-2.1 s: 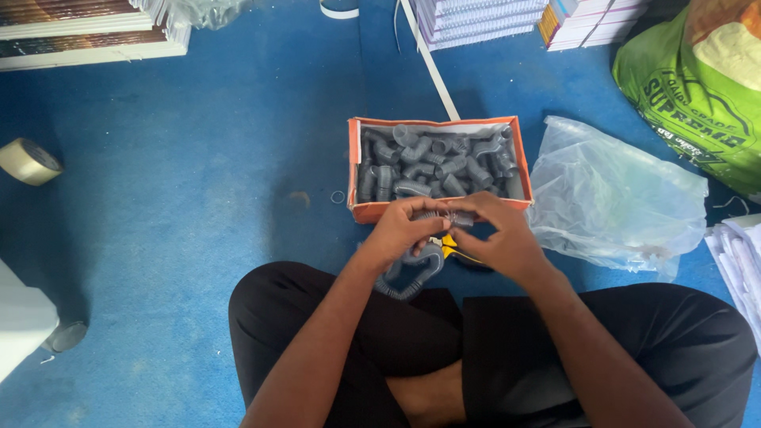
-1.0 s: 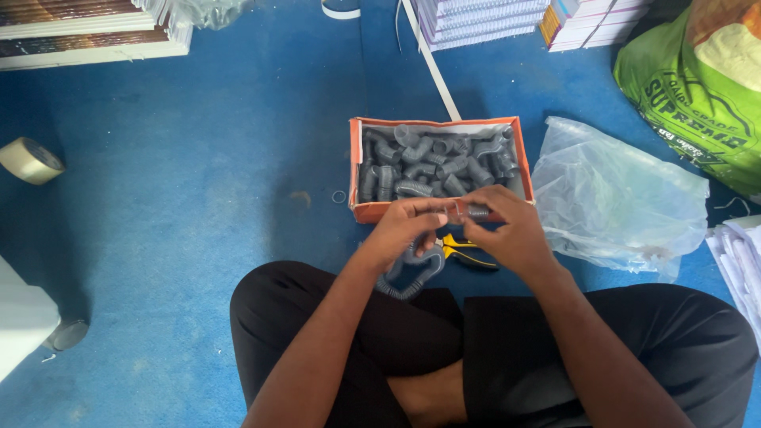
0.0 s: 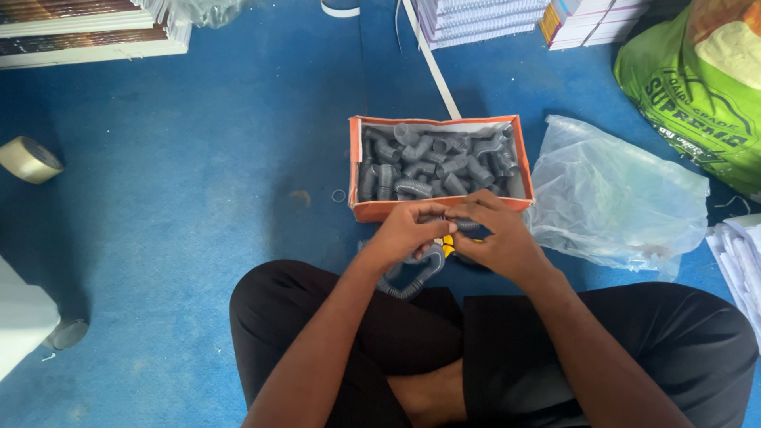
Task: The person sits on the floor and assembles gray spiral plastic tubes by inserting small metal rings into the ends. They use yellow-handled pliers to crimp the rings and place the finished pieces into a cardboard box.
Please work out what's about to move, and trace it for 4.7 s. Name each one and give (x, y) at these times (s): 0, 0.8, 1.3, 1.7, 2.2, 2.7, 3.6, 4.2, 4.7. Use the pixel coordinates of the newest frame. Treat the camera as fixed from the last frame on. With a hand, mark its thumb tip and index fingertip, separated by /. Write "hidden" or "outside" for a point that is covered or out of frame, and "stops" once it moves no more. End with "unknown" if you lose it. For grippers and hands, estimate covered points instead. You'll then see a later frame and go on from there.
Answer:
left hand: (455, 227)/(457, 219) (439, 215)/(450, 208) (446, 222)/(450, 215) (453, 226)/(454, 217) (442, 217)/(452, 209) (442, 216)/(448, 210) (452, 226)/(454, 217) (437, 216)/(447, 208) (444, 220)/(446, 210)
right hand: (454, 238)/(448, 211) (464, 224)/(463, 200) (448, 237)/(446, 204) (453, 237)/(449, 213) (460, 228)/(460, 206) (457, 231)/(456, 204) (453, 235)/(452, 211) (462, 226)/(460, 202) (453, 234)/(450, 201)

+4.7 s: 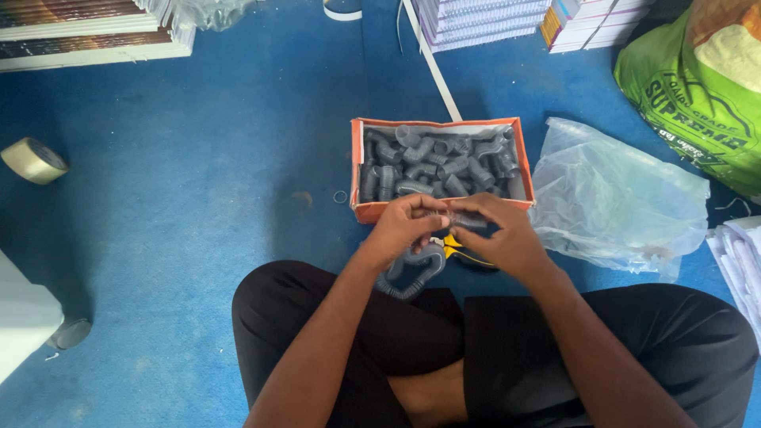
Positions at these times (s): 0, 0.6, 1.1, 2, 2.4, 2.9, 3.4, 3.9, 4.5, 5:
left hand: (445, 222)/(447, 212) (454, 225)/(451, 217) (447, 220)/(451, 207) (450, 226)/(452, 213) (453, 228)/(452, 207) (449, 222)/(449, 200) (443, 217)/(442, 191) (447, 222)/(445, 192) (454, 225)/(456, 204) (440, 219)/(447, 199)
right hand: (454, 235)/(451, 203) (454, 236)/(450, 213) (465, 222)/(463, 202) (447, 242)/(444, 205) (455, 239)/(450, 212) (463, 228)/(461, 206) (461, 227)/(461, 203) (453, 237)/(450, 203) (456, 234)/(453, 209) (462, 225)/(461, 205)

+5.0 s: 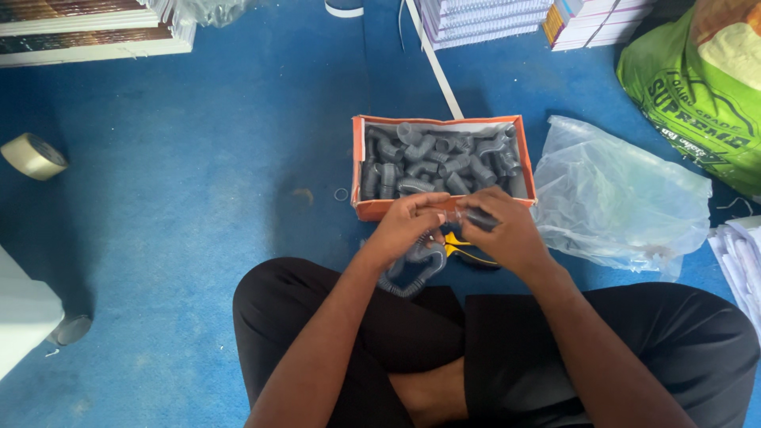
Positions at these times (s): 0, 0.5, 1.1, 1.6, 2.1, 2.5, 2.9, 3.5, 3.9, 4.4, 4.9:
long gray spiral coil: (414, 262) (413, 263) (413, 265) (415, 262) (413, 262) (414, 263) (414, 264) (415, 264) (413, 252) (413, 247) (412, 244)
short gray spiral coil piece: (479, 218) (468, 228) (468, 228) (480, 219) (470, 224) (465, 232) (471, 227) (476, 219) (447, 194) (434, 169) (426, 161)
left hand: (441, 217)/(448, 197) (447, 222)/(448, 197) (450, 224)/(454, 201) (448, 219)/(452, 202) (441, 219)/(446, 201) (446, 222)/(449, 203) (453, 221)/(454, 207) (452, 225)/(457, 219) (430, 199)/(436, 193) (412, 183)/(418, 179) (398, 177)/(404, 173)
right hand: (462, 223)/(462, 203) (455, 238)/(442, 208) (450, 238)/(447, 210) (466, 226)/(465, 204) (455, 236)/(451, 206) (446, 243)/(443, 210) (454, 235)/(452, 211) (459, 226)/(458, 203) (459, 223)/(476, 205) (467, 268)/(472, 247) (464, 243)/(477, 241)

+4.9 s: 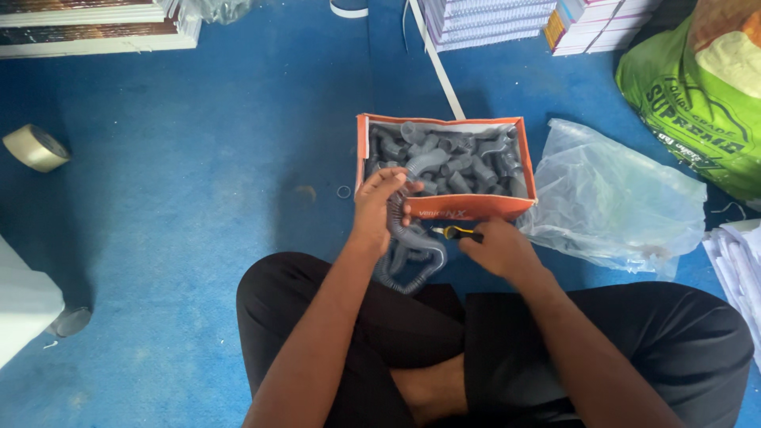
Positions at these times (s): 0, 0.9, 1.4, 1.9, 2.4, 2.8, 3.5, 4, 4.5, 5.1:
short gray spiral coil piece: (427, 162) (433, 165) (441, 163) (429, 148) (432, 148) (443, 164) (435, 167) (401, 156) (408, 176) hidden
yellow-handled pliers: (455, 233) (440, 210) (440, 212) (442, 211) (443, 212) (448, 221) (446, 223) (461, 229) stops
left hand: (399, 176)/(405, 173) (404, 175)/(411, 174) (404, 175)/(411, 174) (402, 174)/(409, 171) (404, 175)/(410, 171) (409, 180)/(416, 178) (411, 175)/(412, 180) (393, 169)/(380, 166) (379, 159)/(367, 155) (380, 154)/(412, 161)
right hand: (463, 244)/(475, 242) (475, 202)/(443, 215) (465, 209)/(458, 236) (467, 216)/(441, 227) (462, 212)/(479, 242) (463, 225)/(463, 239) (450, 219)/(436, 233) (458, 241)/(472, 240) (467, 250)/(475, 235) (471, 242)/(474, 232)

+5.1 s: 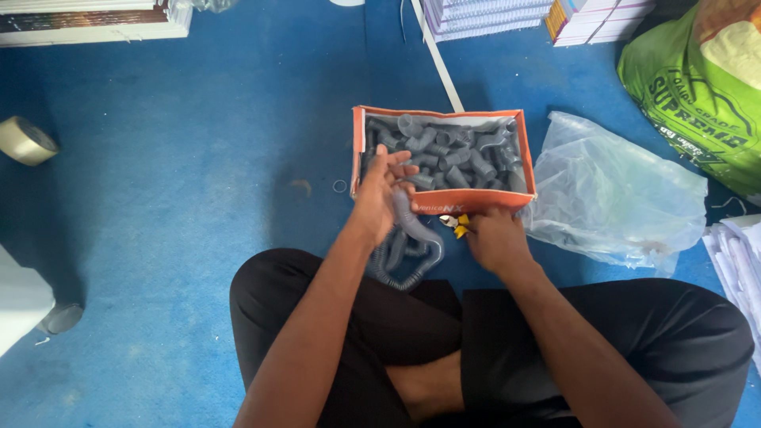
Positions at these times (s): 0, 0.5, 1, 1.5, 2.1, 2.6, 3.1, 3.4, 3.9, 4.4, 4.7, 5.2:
long gray spiral coil: (408, 237) (416, 239) (427, 234) (420, 235) (416, 244) (415, 247) stops
left hand: (377, 147)/(410, 154) (393, 167)/(420, 162) (432, 209)/(448, 186) (443, 201)/(443, 179) (449, 210)/(448, 190) (448, 204)/(449, 188) (447, 202)/(449, 190) (446, 200)/(449, 192) (448, 200)/(452, 195) (442, 194)/(449, 208) (444, 196)/(452, 198) (450, 200)/(453, 196)
right hand: (469, 236)/(471, 226) (422, 252)/(424, 231) (437, 219)/(432, 211) (436, 225)/(440, 207) (453, 211)/(453, 202) (459, 206)/(453, 199) (473, 196)/(468, 197) (478, 193)/(474, 197) (467, 201)/(466, 201) (494, 185)/(490, 190) (478, 193)/(476, 195) (467, 201)/(465, 201)

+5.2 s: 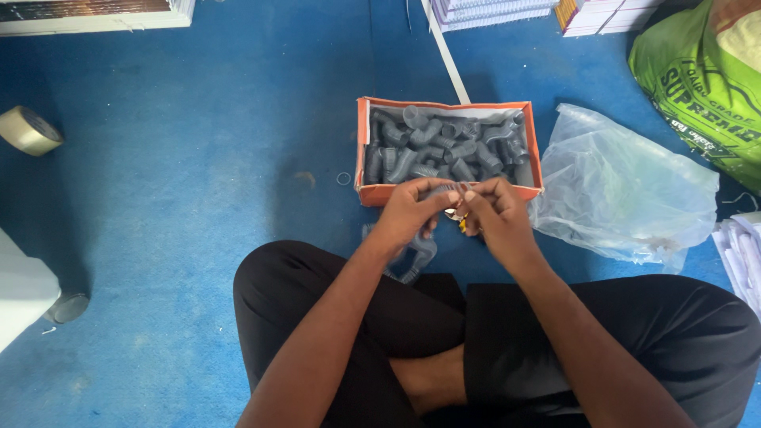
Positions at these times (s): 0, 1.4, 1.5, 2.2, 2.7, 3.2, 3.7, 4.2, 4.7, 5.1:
left hand: (454, 194)/(458, 190) (445, 203)/(446, 203) (446, 202)/(448, 203) (457, 208)/(460, 202) (452, 199)/(457, 195) (453, 204)/(457, 203) (459, 212)/(461, 209) (457, 204)/(459, 195) (454, 200)/(458, 198) (458, 210)/(461, 206)
right hand: (472, 194)/(470, 195) (455, 211)/(453, 209) (452, 213)/(459, 205) (457, 213)/(460, 196) (474, 203)/(471, 187) (461, 217)/(456, 192) (459, 217)/(460, 204) (467, 207)/(471, 195) (468, 209)/(468, 192) (459, 220)/(455, 203)

